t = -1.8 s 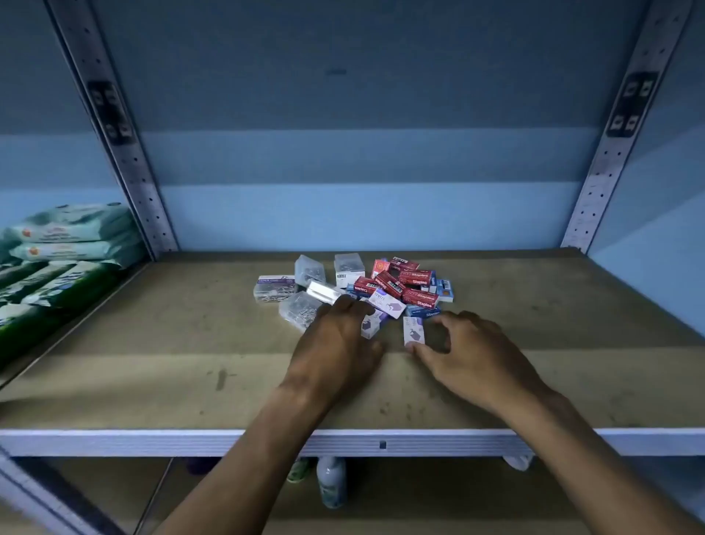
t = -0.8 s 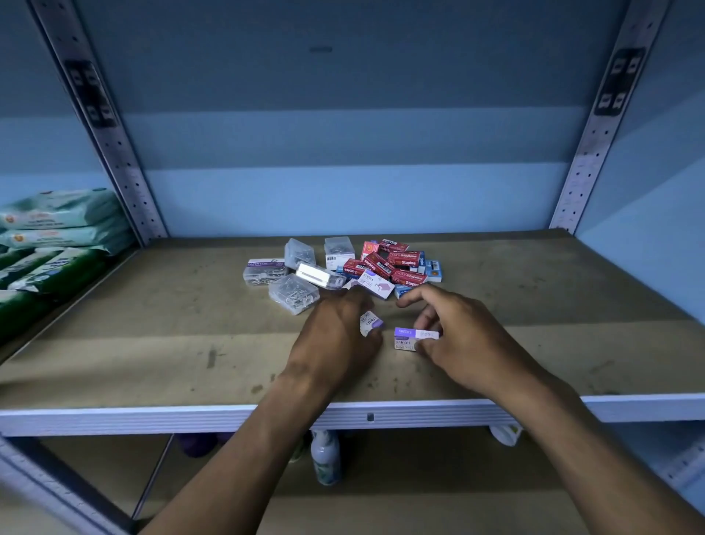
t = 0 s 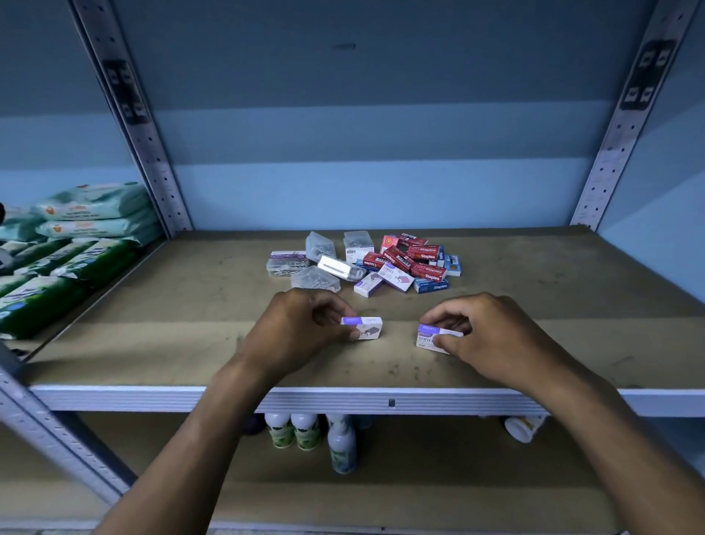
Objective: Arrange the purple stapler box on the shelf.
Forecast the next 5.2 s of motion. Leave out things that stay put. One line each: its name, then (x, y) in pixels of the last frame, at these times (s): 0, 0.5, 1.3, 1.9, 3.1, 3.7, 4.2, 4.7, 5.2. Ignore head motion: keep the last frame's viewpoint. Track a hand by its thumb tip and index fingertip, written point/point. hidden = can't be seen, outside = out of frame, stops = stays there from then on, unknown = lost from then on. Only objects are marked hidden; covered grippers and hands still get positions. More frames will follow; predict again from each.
purple and white staples box: (438, 339) (429, 346) (416, 361) stops
purple and white staples box: (361, 328) (363, 345) (355, 358) stops
purple and white staples box: (395, 276) (395, 276) (395, 276) (395, 275) (418, 305) (410, 318) (409, 322) (411, 335) (414, 337)
purple and white staples box: (368, 285) (368, 285) (368, 285) (366, 282) (362, 305) (356, 316) (357, 322) (355, 332) (355, 332)
left hand: (359, 333)/(352, 320) (366, 345)/(373, 330) (364, 322)/(360, 321) (375, 286)/(374, 273) (370, 311)/(357, 307) (353, 329)/(368, 288) (358, 321)/(369, 292) (353, 331)/(365, 300) (341, 305)/(342, 283)
right hand: (436, 337)/(422, 324) (426, 342)/(411, 330) (421, 321)/(412, 314) (403, 289)/(401, 265) (429, 305)/(412, 298) (413, 316)/(406, 308) (410, 316)/(402, 312) (411, 330)/(403, 326) (414, 310)/(409, 310)

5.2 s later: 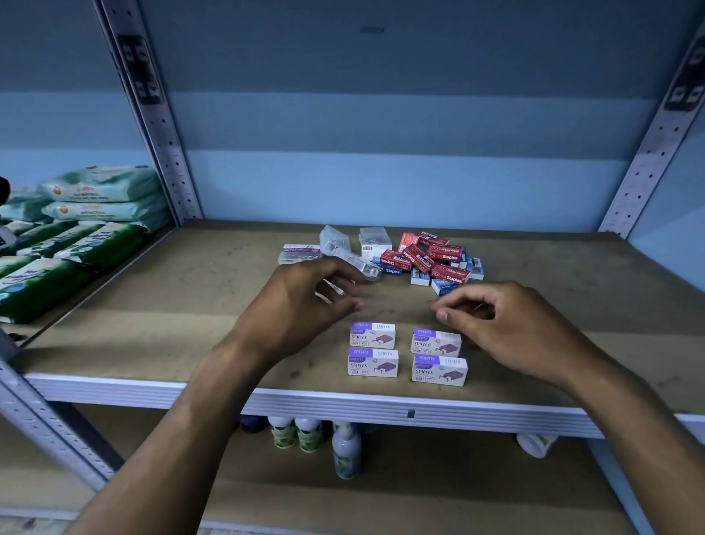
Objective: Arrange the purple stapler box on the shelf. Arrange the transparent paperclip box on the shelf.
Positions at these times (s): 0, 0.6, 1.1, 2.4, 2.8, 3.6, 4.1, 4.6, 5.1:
clear paperclip box: (324, 273) (324, 275) (329, 274) (334, 290) (332, 292) (259, 289) (206, 329) (208, 341) (240, 346)
clear paperclip box: (356, 264) (356, 264) (353, 260) (409, 298) (409, 297) (364, 276) (300, 332) (295, 347) (295, 349)
left hand: (360, 305)/(362, 281) (335, 289)/(316, 250) (340, 284)/(317, 261) (361, 271)/(338, 261) (335, 299)/(352, 270) (277, 296)/(284, 262) (233, 334)/(245, 297) (234, 346)/(245, 309) (267, 282)/(267, 249)
right hand: (439, 314)/(433, 314) (370, 283)/(371, 247) (360, 278)/(355, 259) (421, 296)/(416, 278) (413, 296)/(407, 270) (375, 278)/(362, 248) (311, 330)/(297, 312) (299, 344)/(292, 319) (361, 287)/(347, 272)

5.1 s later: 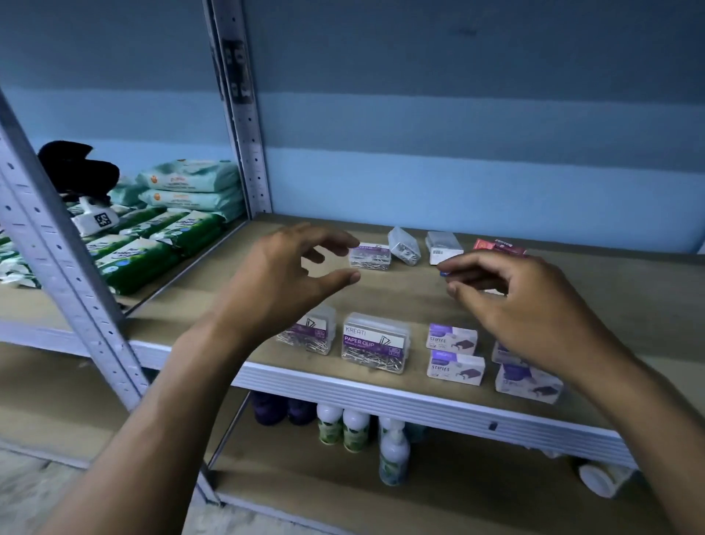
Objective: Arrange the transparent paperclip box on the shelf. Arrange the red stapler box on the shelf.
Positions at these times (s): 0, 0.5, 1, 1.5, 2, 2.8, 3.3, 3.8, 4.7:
red staples box: (469, 266) (469, 266) (471, 266) (465, 268) (462, 270) (464, 311) (479, 303) (579, 346) (613, 392)
red staples box: (528, 284) (528, 284) (529, 284) (528, 287) (532, 293) (522, 321) (538, 318) (638, 350) (668, 403)
left hand: (359, 275)/(358, 243) (457, 261)/(461, 239) (471, 272)/(471, 248) (471, 273)/(473, 257) (459, 260)/(459, 264) (468, 305)/(480, 299) (487, 293)/(500, 290) (593, 333)/(607, 330) (639, 387)/(650, 376)
right hand: (450, 288)/(437, 272) (549, 288)/(540, 265) (550, 291)/(538, 276) (536, 292)/(537, 279) (545, 310)/(548, 290) (537, 319)/(532, 293) (560, 318)/(539, 303) (663, 355)/(652, 334) (702, 410)/(689, 395)

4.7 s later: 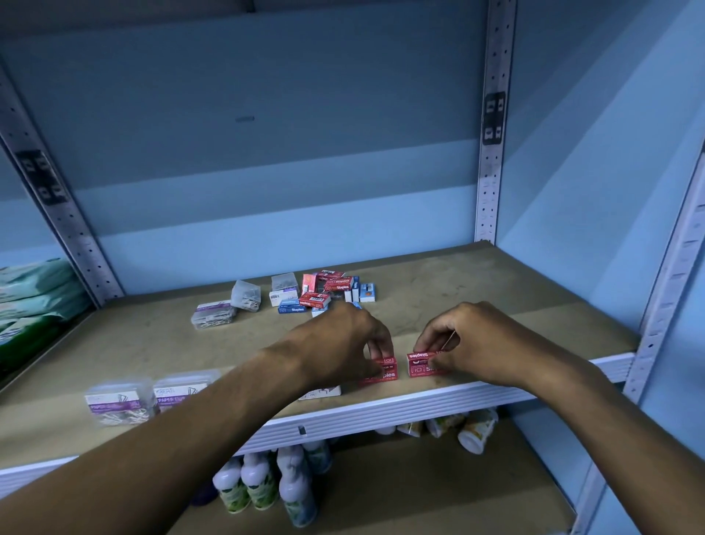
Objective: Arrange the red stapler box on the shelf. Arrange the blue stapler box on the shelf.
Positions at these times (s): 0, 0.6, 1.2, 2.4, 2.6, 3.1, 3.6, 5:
blue staples box: (292, 308) (290, 305) (289, 303) (287, 328) (288, 327) (303, 317) (305, 327) (452, 316)
blue staples box: (344, 314) (344, 314) (347, 311) (356, 331) (357, 328) (360, 322) (359, 333) (496, 323)
left hand: (383, 360)/(393, 349) (330, 334)/(337, 303) (292, 317)/(295, 288) (298, 325)/(300, 314) (298, 330)/(298, 313) (310, 314)/(309, 298) (301, 333)/(304, 318) (455, 318)/(456, 304)
right hand: (427, 362)/(417, 354) (374, 313)/(376, 308) (339, 311)/(331, 294) (340, 340)/(341, 307) (352, 340)/(328, 295) (367, 318)/(334, 286) (360, 323)/(332, 292) (500, 323)/(481, 311)

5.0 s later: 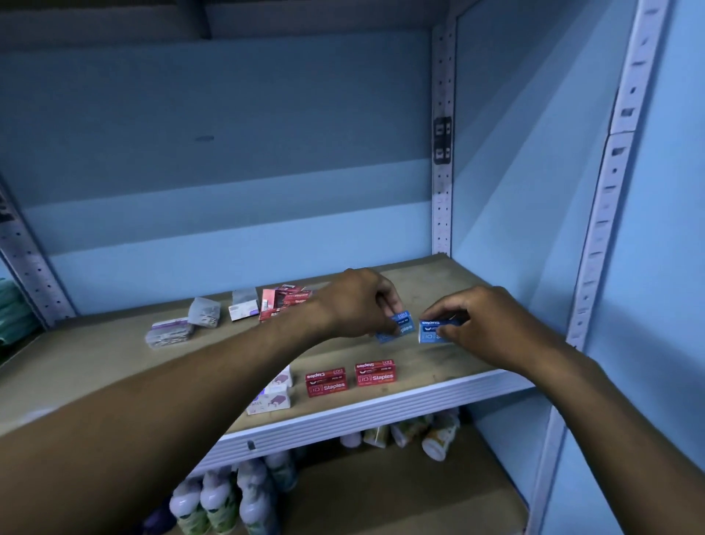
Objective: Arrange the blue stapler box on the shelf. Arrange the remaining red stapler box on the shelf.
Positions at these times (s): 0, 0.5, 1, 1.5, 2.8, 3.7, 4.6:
red staples box: (274, 315) (274, 315) (274, 315) (274, 315) (275, 314) (279, 323) (285, 342)
red staples box: (296, 298) (296, 298) (296, 298) (296, 298) (295, 299) (326, 314) (334, 334)
blue staples box: (394, 327) (416, 353) (420, 362) stops
blue staples box: (436, 331) (458, 341) (461, 355) stops
left hand: (397, 328)/(399, 314) (423, 353)/(423, 338) (425, 359)/(429, 346) (383, 335)/(382, 322) (271, 318)/(275, 313) (264, 314)/(273, 315) (283, 339)/(292, 331)
right hand: (439, 331)/(422, 321) (461, 338)/(443, 330) (464, 350)/(447, 344) (435, 316)/(416, 307) (297, 307)/(293, 295) (327, 322)/(322, 311) (335, 345)/(325, 329)

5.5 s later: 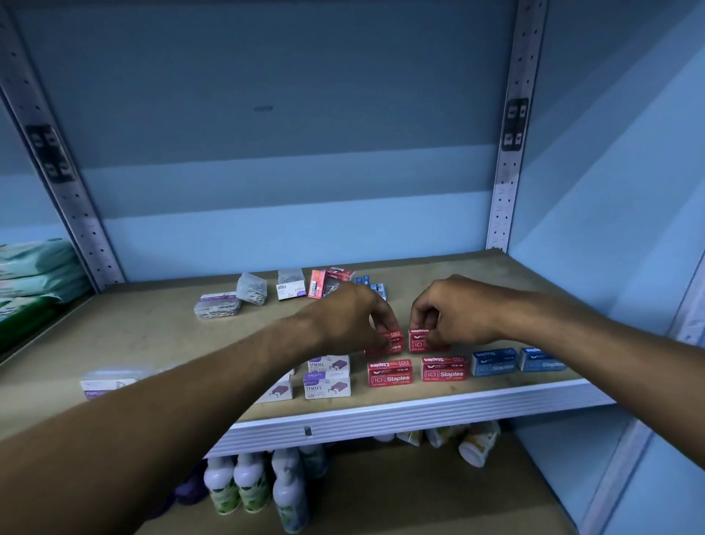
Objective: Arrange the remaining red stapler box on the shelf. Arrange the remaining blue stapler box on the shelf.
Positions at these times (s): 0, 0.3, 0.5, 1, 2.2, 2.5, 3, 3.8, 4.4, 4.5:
blue staples box: (329, 302) (329, 302) (329, 302) hidden (336, 311) (332, 318) (325, 330) (334, 331) (431, 307) (445, 311)
blue staples box: (378, 290) (378, 290) (378, 290) (378, 290) (383, 296) (386, 302) (399, 322) (398, 320) (476, 314) (493, 317)
left hand: (385, 338)/(397, 331) (389, 347)/(399, 339) (387, 345)/(397, 337) (367, 334)/(371, 317) (339, 320)/(333, 304) (344, 321)/(334, 308) (346, 337)/(324, 315) (329, 330)/(345, 320) (432, 304)/(438, 293) (449, 308)/(454, 298)
right hand: (421, 341)/(412, 333) (428, 348)/(418, 344) (427, 347)/(416, 340) (403, 324)/(405, 322) (384, 302)/(388, 292) (380, 298)/(393, 301) (377, 315)/(392, 314) (396, 320)/(388, 314) (475, 312)/(466, 309) (492, 314)/(480, 311)

